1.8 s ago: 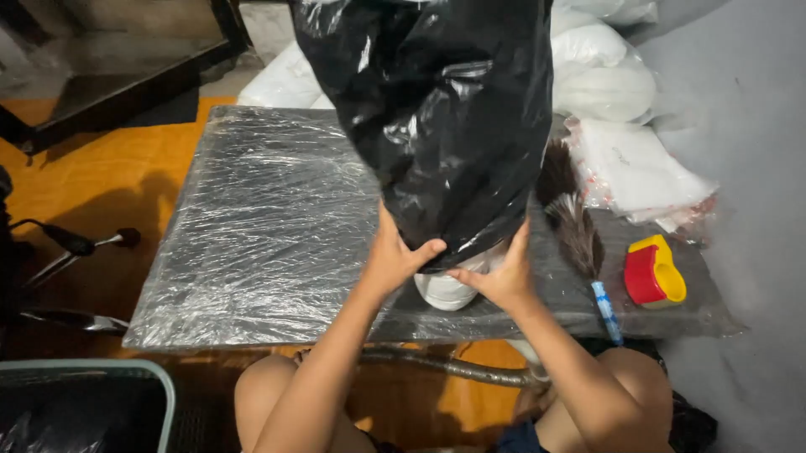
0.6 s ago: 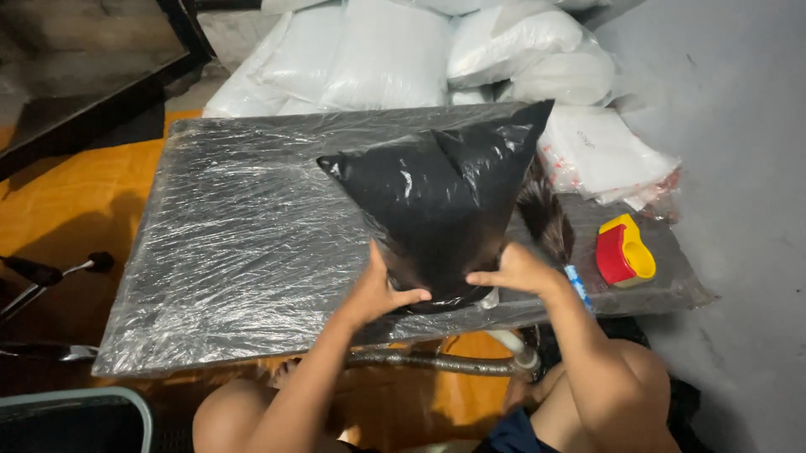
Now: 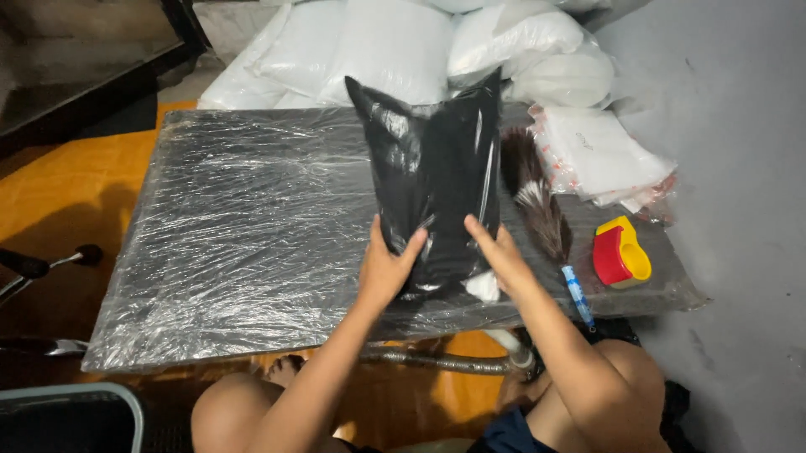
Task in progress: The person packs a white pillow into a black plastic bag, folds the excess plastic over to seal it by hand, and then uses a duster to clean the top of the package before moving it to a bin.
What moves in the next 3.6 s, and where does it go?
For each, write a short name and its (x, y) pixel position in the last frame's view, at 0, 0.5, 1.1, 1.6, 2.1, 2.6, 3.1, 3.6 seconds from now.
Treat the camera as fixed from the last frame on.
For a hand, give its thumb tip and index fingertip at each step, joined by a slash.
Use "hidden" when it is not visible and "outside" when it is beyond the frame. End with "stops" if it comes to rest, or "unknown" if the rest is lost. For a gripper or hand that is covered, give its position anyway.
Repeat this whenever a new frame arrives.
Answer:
white rolled pillow: (481, 286) (460, 283) (454, 285) (450, 285) (453, 271) (469, 240) (469, 233) (467, 229)
black plastic bag: (432, 186) (425, 202) (426, 203) (424, 204) (418, 205) (412, 190) (428, 186) (461, 310)
left hand: (423, 229)/(379, 216) (410, 237)/(369, 234) (402, 238)/(378, 255) (407, 248)/(377, 258) (392, 240)/(372, 252) (414, 283)/(373, 216) (403, 294)/(374, 204) (428, 308)/(384, 221)
right hand: (461, 213)/(469, 218) (474, 231)/(495, 245) (465, 243)/(478, 248) (464, 240)/(485, 237) (482, 244)/(496, 235) (542, 226)/(519, 224) (512, 286)/(521, 211) (523, 285)/(539, 221)

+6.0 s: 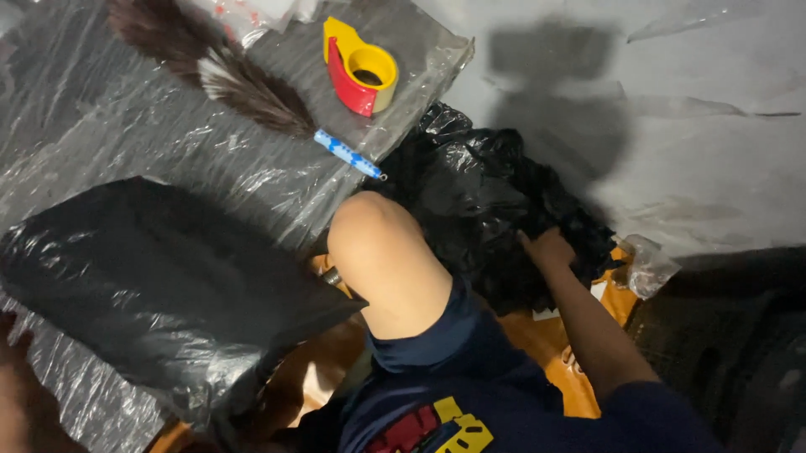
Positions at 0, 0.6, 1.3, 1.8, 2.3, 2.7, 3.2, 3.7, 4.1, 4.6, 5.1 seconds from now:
black plastic bag: (504, 220) (513, 197) outside outside outside outside outside outside outside outside (33, 220)
left hand: outside/(2, 315) outside outside outside outside outside outside outside outside outside (71, 316)/(36, 307)
right hand: (520, 234)/(553, 238) (557, 167)/(575, 142) (40, 415)/outside outside outside outside outside outside outside (88, 133)/(79, 98) (164, 157)/(143, 138)

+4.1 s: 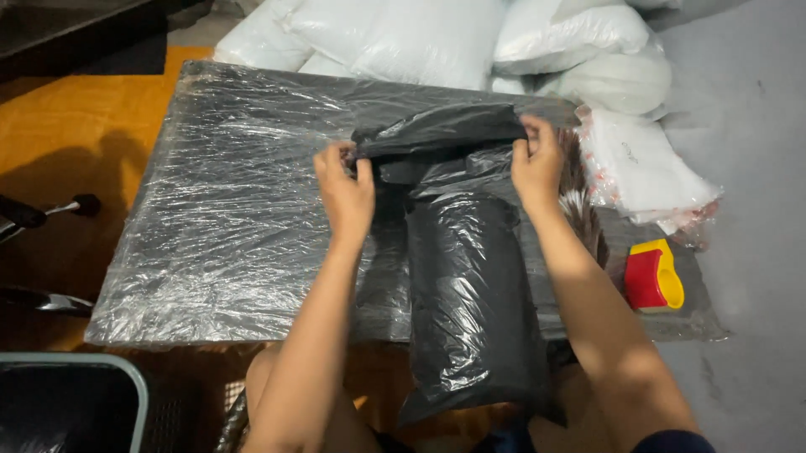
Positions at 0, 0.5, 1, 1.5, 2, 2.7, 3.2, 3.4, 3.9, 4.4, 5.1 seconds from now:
black plastic bag: (472, 302) (472, 302) (472, 302) (470, 308) (465, 307) (489, 324) (490, 319) (486, 320) (485, 321) (483, 327) (484, 337)
black plastic bag: (441, 141) (449, 151) (445, 172) (430, 170) (425, 173) (453, 166) (457, 158) (451, 159) (447, 161) (446, 162) (450, 170)
left hand: (363, 164)/(355, 149) (393, 184)/(390, 166) (401, 222)/(398, 202) (397, 231)/(395, 230) (399, 225)/(384, 230) (414, 212)/(415, 213) (417, 207)/(423, 205) (414, 207)/(419, 204) (410, 212)/(418, 204) (419, 220)/(418, 213) (416, 242)/(416, 236)
right hand: (520, 142)/(523, 118) (520, 173)/(530, 157) (514, 210)/(520, 194) (517, 216)/(510, 212) (520, 210)/(512, 211) (521, 212)/(521, 190) (504, 199)/(510, 196) (504, 201)/(507, 182) (493, 197)/(495, 186) (498, 206)/(486, 192) (495, 219)/(504, 211)

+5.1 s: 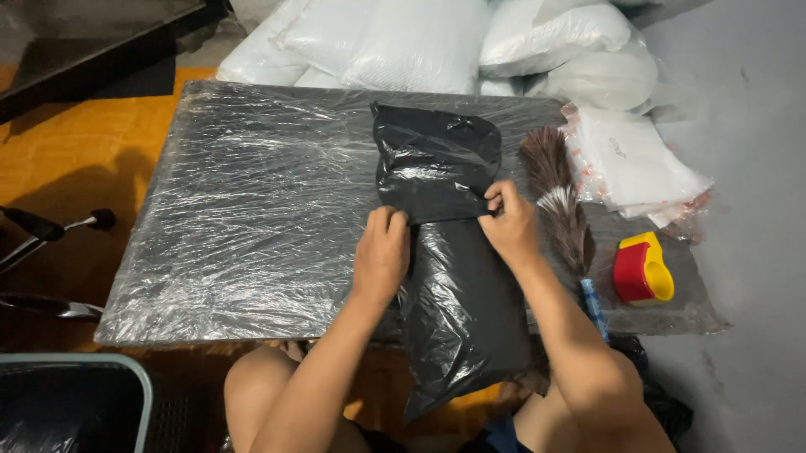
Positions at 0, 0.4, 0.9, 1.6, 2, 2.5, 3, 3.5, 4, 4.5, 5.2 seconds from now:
black plastic bag: (463, 308) (461, 312) (460, 308) (463, 311) (463, 309) (467, 311) (464, 316) (460, 323) (447, 324) (384, 313) (379, 310)
black plastic bag: (436, 164) (427, 173) (424, 174) (429, 178) (430, 177) (425, 178) (427, 178) (430, 182) (433, 166) (367, 155) (360, 157)
left hand: (405, 231)/(405, 225) (393, 246)/(390, 228) (390, 226)/(378, 237) (390, 246)/(390, 242) (393, 249)/(382, 229) (403, 249)/(404, 227) (440, 259)/(404, 248) (420, 254)/(389, 250) (381, 241)/(383, 252) (373, 237)/(347, 213) (357, 239)/(352, 213)
right hand: (484, 209)/(491, 200) (483, 226)/(483, 204) (492, 218)/(486, 215) (501, 233)/(492, 230) (499, 229)/(493, 225) (501, 233)/(495, 214) (502, 227)/(498, 222) (489, 219)/(486, 216) (468, 230)/(470, 200) (441, 225)/(445, 203) (428, 222)/(428, 218)

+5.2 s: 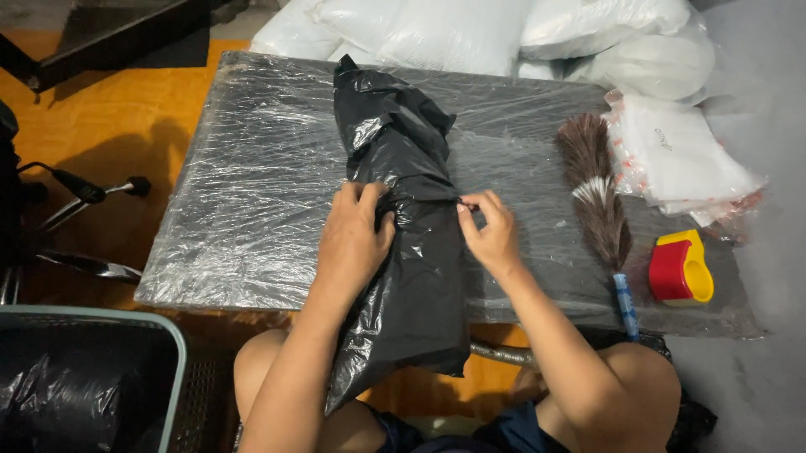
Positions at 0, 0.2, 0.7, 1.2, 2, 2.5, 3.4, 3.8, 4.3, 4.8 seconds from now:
black plastic bag: (405, 292) (405, 293) (406, 296) (409, 306) (398, 318) (443, 285) (462, 271) stops
black plastic bag: (395, 136) (396, 137) (399, 135) (419, 145) (410, 162) (480, 112) (509, 136) (513, 153) (507, 159) (493, 158)
left hand: (389, 219)/(385, 193) (393, 218)/(386, 200) (395, 213)/(393, 203) (396, 218)/(390, 213) (405, 227)/(352, 211) (444, 237)/(390, 142) (444, 264)/(418, 181) (463, 276)/(411, 174) (457, 281)/(407, 186) (447, 265)/(403, 194)
right hand: (459, 207)/(459, 203) (458, 205)/(468, 203) (466, 196)/(463, 184) (467, 239)/(465, 230) (454, 208)/(455, 218) (533, 195)/(547, 157) (510, 249)/(531, 203) (507, 261)/(524, 221) (500, 268)/(520, 239) (484, 255)/(499, 240)

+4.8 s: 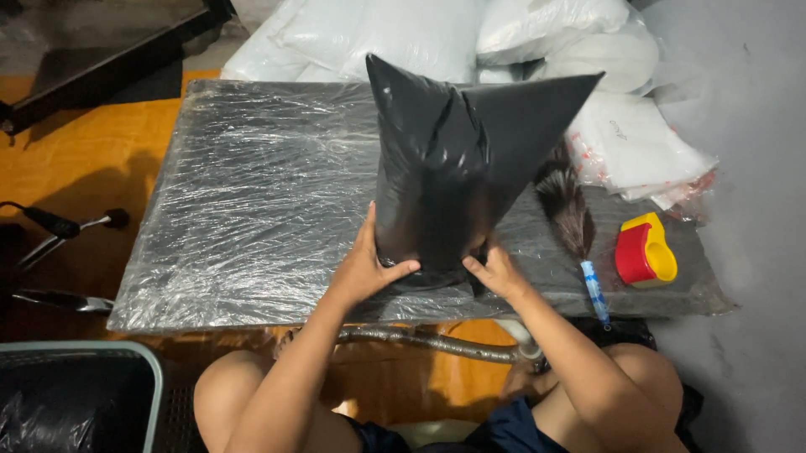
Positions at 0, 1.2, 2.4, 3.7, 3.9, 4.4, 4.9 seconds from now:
black plastic bag: (435, 281) (437, 264) (443, 275) (418, 268) (421, 268) (410, 266) (400, 272)
black plastic bag: (453, 164) (405, 160) (392, 156) (387, 154) (403, 148) (382, 151) (379, 153)
left hand: (416, 269)/(370, 205) (415, 228)/(415, 225) (402, 224)/(408, 218) (363, 227)/(373, 225) (362, 230)/(372, 228) (409, 257)/(384, 214) (391, 253)/(368, 217)
right hand: (457, 257)/(473, 242) (478, 225)/(477, 216) (455, 206)/(451, 204) (441, 231)/(440, 212) (464, 219)/(453, 193) (447, 226)/(442, 204) (444, 225)/(439, 224)

